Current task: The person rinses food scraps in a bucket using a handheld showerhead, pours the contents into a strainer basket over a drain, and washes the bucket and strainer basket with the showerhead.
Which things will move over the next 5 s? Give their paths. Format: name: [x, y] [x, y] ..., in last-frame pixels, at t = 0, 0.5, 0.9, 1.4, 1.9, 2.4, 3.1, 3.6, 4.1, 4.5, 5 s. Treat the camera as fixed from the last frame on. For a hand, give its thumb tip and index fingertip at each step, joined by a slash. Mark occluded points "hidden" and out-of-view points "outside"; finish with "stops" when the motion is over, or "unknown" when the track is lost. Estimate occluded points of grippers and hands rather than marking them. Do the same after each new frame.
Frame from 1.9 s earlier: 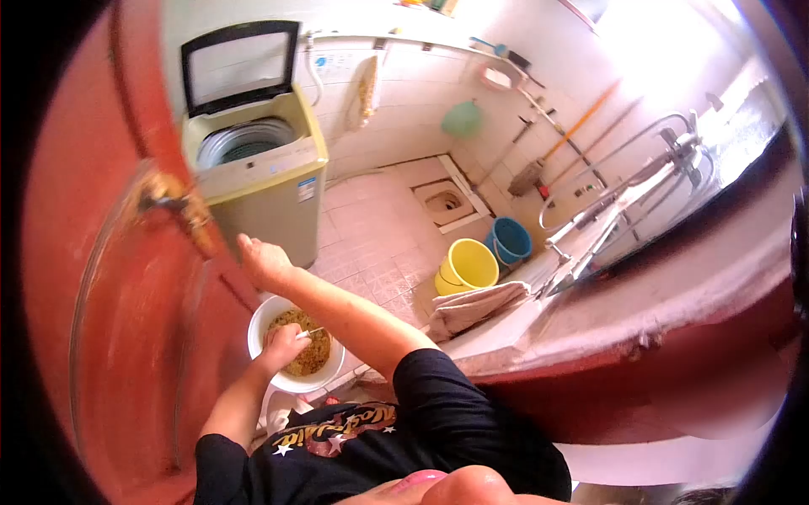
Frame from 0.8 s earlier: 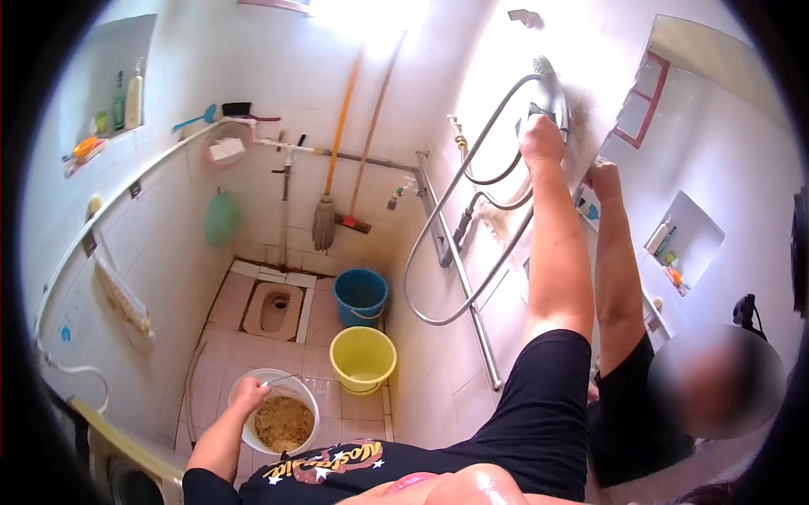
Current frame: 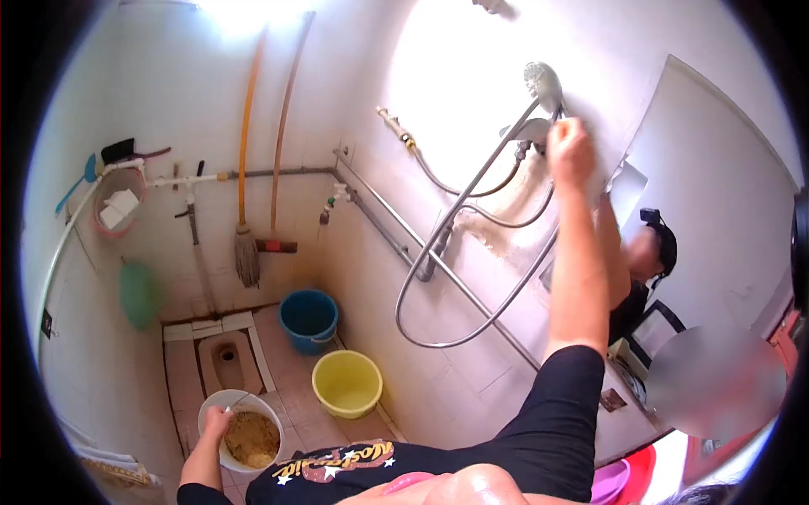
white plastic bucket: [243, 432] [230, 437] [229, 443] [228, 409] [243, 400] stops
chrome handheld showerhead: [545, 88] [534, 59] [322, 164] [243, 296] [257, 306] [231, 352] [235, 369] [264, 356] [288, 345] [307, 347] [313, 346]
left hand: [232, 414]/[229, 421] [217, 420]/[214, 424] [215, 420]/[211, 420] [222, 392]/[220, 393] [237, 396]/[239, 397] [248, 394]/[249, 389] [253, 375]/[258, 378] [271, 357]/[277, 360] [299, 372]/[299, 369] [300, 381]/[302, 372] [224, 417]/[220, 414]
right hand: [557, 126]/[561, 123] [560, 109]/[574, 118] [328, 227]/[334, 230] [259, 327]/[263, 327] [261, 338]/[264, 333] [252, 376]/[253, 367] [292, 358]/[297, 353] [277, 377]/[279, 374] [298, 377]/[305, 373] [299, 363]/[304, 363] [305, 362]/[310, 360]

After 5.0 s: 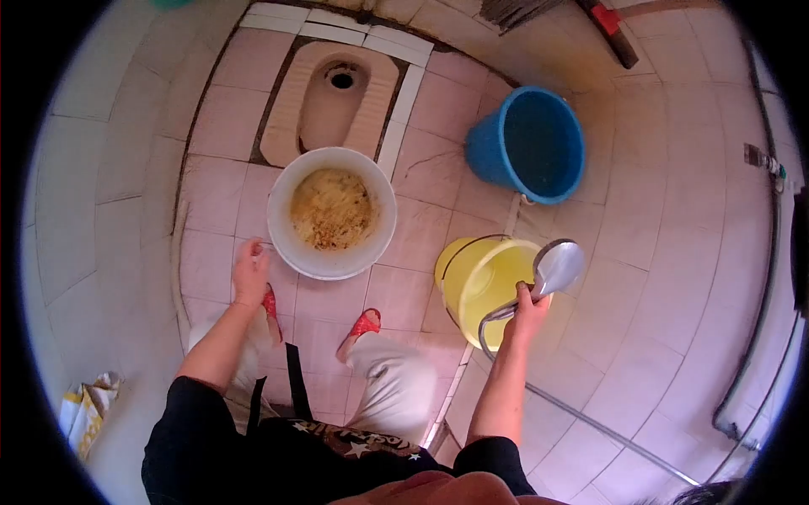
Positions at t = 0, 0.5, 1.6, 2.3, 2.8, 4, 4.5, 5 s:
white plastic bucket: [331, 212] [332, 214] [344, 214] [344, 207] [357, 213] [359, 217] [359, 220] [363, 223]
chrome handheld showerhead: [557, 266] [542, 236] [450, 220] [411, 211] [424, 230] [408, 204] [417, 243] [425, 236]
left hand: [265, 254]/[259, 240] [278, 221]/[274, 222] [292, 212]/[287, 216] [294, 208]/[288, 210] [315, 215]/[306, 212] [331, 221]/[323, 217] stops
right hand: [522, 283]/[530, 282] [517, 259]/[526, 261] [438, 265]/[442, 251] [411, 259]/[416, 244] [429, 270]/[442, 264] [414, 243]/[429, 230] [423, 273]/[430, 270] [427, 273]/[439, 263]

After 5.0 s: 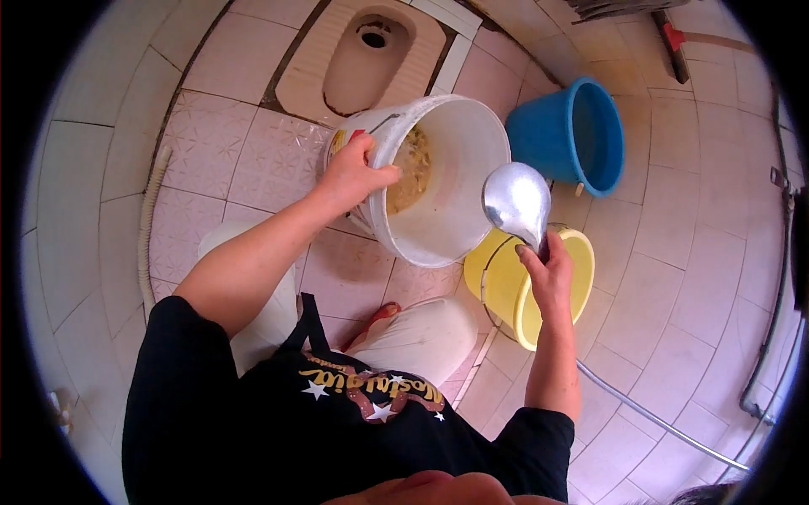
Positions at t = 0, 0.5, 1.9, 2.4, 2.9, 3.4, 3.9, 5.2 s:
white plastic bucket: [426, 181] [426, 177] [427, 165] [420, 160] [421, 162] [422, 162] [418, 161] [415, 161]
chrome handheld showerhead: [517, 203] [546, 196] [562, 110] [485, 161] [541, 138] [531, 151] [503, 138] [511, 167]
left hand: [397, 172]/[380, 164] [390, 161]/[375, 153] [369, 152]/[362, 144] [356, 149]/[350, 140] [353, 148]/[348, 141] [355, 149]/[348, 144] [358, 149]/[348, 147] [355, 149]/[343, 140]
right hand: [518, 251]/[530, 240] [544, 245]/[555, 236] [558, 176]/[570, 163] [507, 212]/[515, 210] [548, 203]/[554, 189] [529, 205]/[541, 200] [521, 207]/[536, 190] [517, 222]/[531, 209]

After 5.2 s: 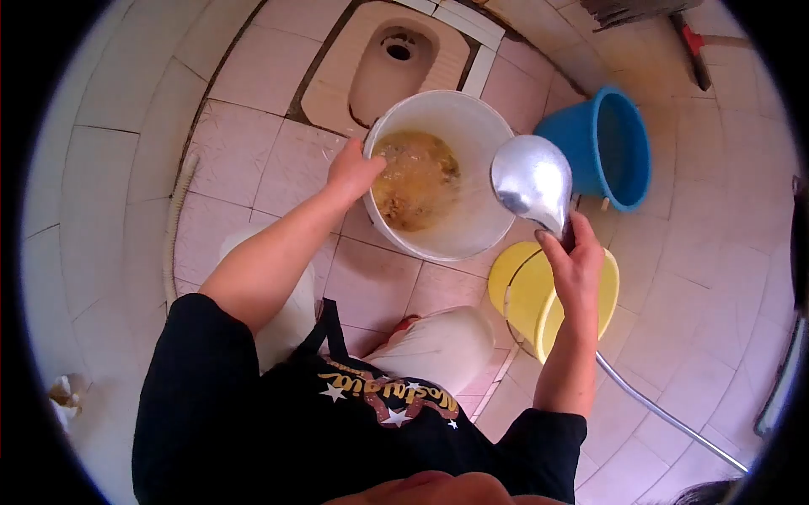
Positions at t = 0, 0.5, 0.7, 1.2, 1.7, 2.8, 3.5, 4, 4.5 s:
white plastic bucket: [439, 175] [442, 174] [442, 172] [438, 169] [434, 168] [442, 180] [446, 165] [428, 151] [410, 146]
chrome handheld showerhead: [532, 182] [576, 121] [569, 114] [519, 196] [517, 187] [478, 90] [592, 194] [608, 223] [651, 181]
left hand: [379, 162]/[368, 153] [383, 161]/[369, 149] [384, 160]/[371, 151] [382, 148]/[374, 151] [384, 143]/[373, 147] [416, 139]/[426, 143] [386, 134]/[371, 132] [356, 109]/[355, 112] [337, 112]/[320, 111]
right hand: [538, 237]/[552, 223] [567, 199]/[591, 172] [570, 205]/[585, 171] [534, 244]/[543, 237] [532, 235]/[546, 224] [510, 142]/[527, 133] [595, 231]/[591, 235] [604, 273]/[597, 272] [640, 223]/[633, 225]

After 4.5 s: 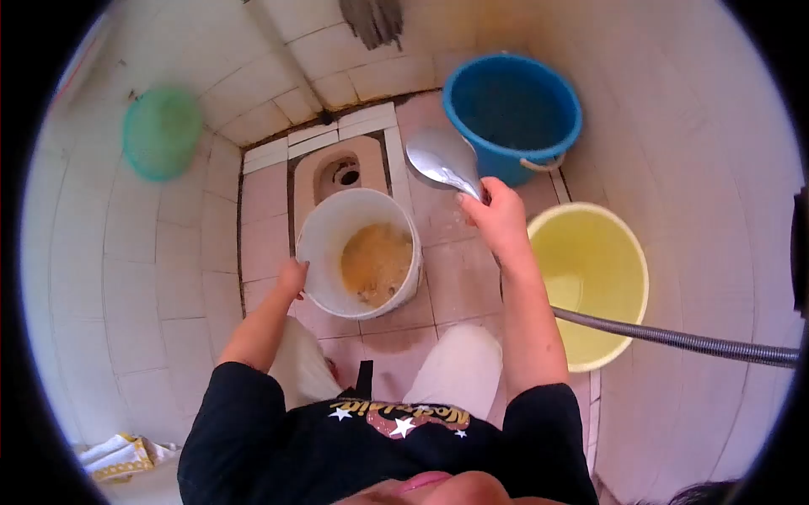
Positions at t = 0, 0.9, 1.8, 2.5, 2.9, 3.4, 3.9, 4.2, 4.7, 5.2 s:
white plastic bucket: [359, 254] [390, 265] [358, 263] stops
chrome handheld showerhead: [444, 162] [350, 152] [349, 230] [357, 260] [363, 260] [369, 260] [372, 255] [367, 262] [387, 273] [389, 250]
green strainer basket: [162, 133] [162, 133] [162, 133] [158, 100] [167, 83] [178, 98] [184, 68] [309, 152] [337, 179] [351, 172]
left hand: [307, 261]/[302, 265] [357, 236]/[360, 217] [309, 276]/[316, 281] [132, 133]/[124, 138] [124, 120]/[135, 122] [129, 107]/[137, 105] [139, 94]/[145, 96] [306, 190]/[302, 182] [352, 223]/[353, 214] [314, 238]/[315, 236]
right hand: [461, 195]/[473, 197] [373, 182]/[391, 184] [364, 248]/[380, 241] [367, 280]/[393, 266] [373, 281]/[397, 266] [379, 281]/[401, 267] [381, 274]/[400, 258] [376, 284]/[397, 271] [393, 300]/[415, 287] [396, 277]/[416, 267]

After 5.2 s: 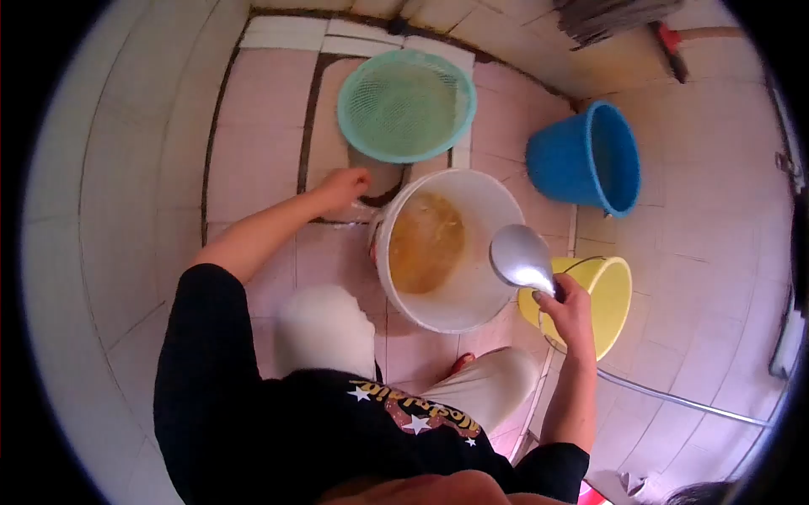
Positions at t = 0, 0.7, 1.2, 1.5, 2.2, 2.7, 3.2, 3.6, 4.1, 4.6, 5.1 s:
white plastic bucket: [447, 250] [457, 244] [393, 201] [322, 172] [305, 166] [305, 166] [305, 166] [305, 166] [264, 135] [272, 145] [285, 233]
chrome handheld showerhead: [521, 258] [526, 252] [527, 220] [625, 145] [614, 182] [634, 231] [551, 227] [607, 302] [538, 332] [558, 312] [558, 312]
green strainer basket: [406, 106] [406, 106] [406, 106] [406, 106] [416, 115] [421, 162] [375, 225] stops
left hand: [366, 183]/[362, 179] [407, 259]/[403, 260] [319, 194]/[318, 200] [245, 172]/[240, 168] [451, 205]/[456, 187] [436, 241]/[437, 235] [388, 302]/[392, 292] [297, 209]/[296, 225] [219, 182]/[223, 192] [210, 156]/[214, 151] [200, 229]/[200, 227]
right hand: [538, 295]/[547, 285] [539, 289]/[549, 280] [545, 255]/[551, 245] [626, 201]/[624, 192] [614, 231]/[621, 221] [625, 282]/[628, 268] [556, 275]/[560, 261] [599, 325]/[604, 322] [538, 341]/[544, 333] [450, 257]/[448, 240] [363, 251]/[355, 255]

